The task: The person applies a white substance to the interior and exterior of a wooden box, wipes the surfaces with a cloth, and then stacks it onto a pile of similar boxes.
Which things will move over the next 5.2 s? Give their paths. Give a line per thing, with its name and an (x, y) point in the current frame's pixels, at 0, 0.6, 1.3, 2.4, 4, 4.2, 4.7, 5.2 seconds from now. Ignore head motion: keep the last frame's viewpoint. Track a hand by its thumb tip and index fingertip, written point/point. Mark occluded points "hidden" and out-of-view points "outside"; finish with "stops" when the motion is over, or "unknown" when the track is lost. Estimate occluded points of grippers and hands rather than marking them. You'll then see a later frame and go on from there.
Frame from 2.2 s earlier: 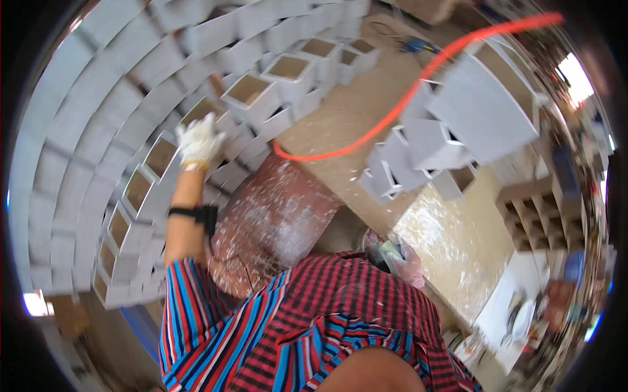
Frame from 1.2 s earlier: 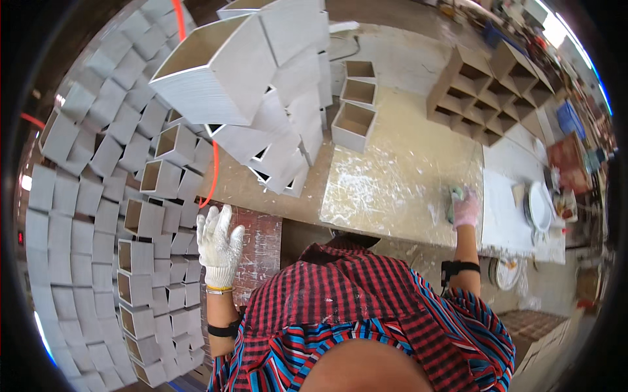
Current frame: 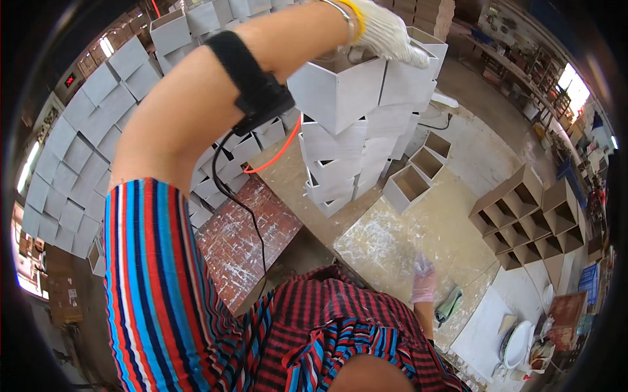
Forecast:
pair of white wooden boxes: (363, 83) (379, 69) (165, 166) (281, 60) (320, 77) stops
left hand: (412, 59)/(397, 54) (399, 56)/(396, 49) (100, 205)/(107, 160) (269, 55)/(271, 49) (327, 77)/(327, 78) (328, 77)/(327, 78) (324, 78)/(322, 74) (317, 83)/(315, 84)
right hand: (415, 265)/(421, 256) (405, 253)/(404, 246) (372, 248)/(369, 240) (364, 269)/(367, 265) (359, 297)/(363, 300) (358, 299)/(362, 302) (352, 305)/(357, 307) (348, 311)/(353, 313)

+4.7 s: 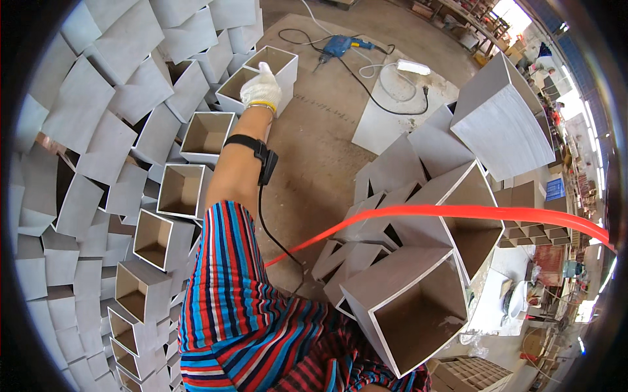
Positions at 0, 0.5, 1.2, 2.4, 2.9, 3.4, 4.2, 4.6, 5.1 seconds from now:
pair of white wooden boxes: (258, 80) (258, 80) (265, 91) stops
pair of white wooden boxes: (427, 269) (427, 269) (427, 269) (433, 254) (422, 245) (427, 258) outside (147, 243) (267, 45)
left hand: (269, 80)/(262, 72) (260, 93)/(257, 93) (281, 126)/(276, 100) (446, 291)/(476, 249) (459, 268)/(445, 260) (451, 277)/(441, 271) unknown
right hand: (382, 332)/(384, 330) (381, 339)/(383, 336) (390, 310)/(393, 305) (395, 298)/(393, 289) (401, 299)/(398, 292) (398, 292)/(395, 285) (389, 293)/(387, 285) (392, 286)/(390, 281) (404, 297)/(403, 292)

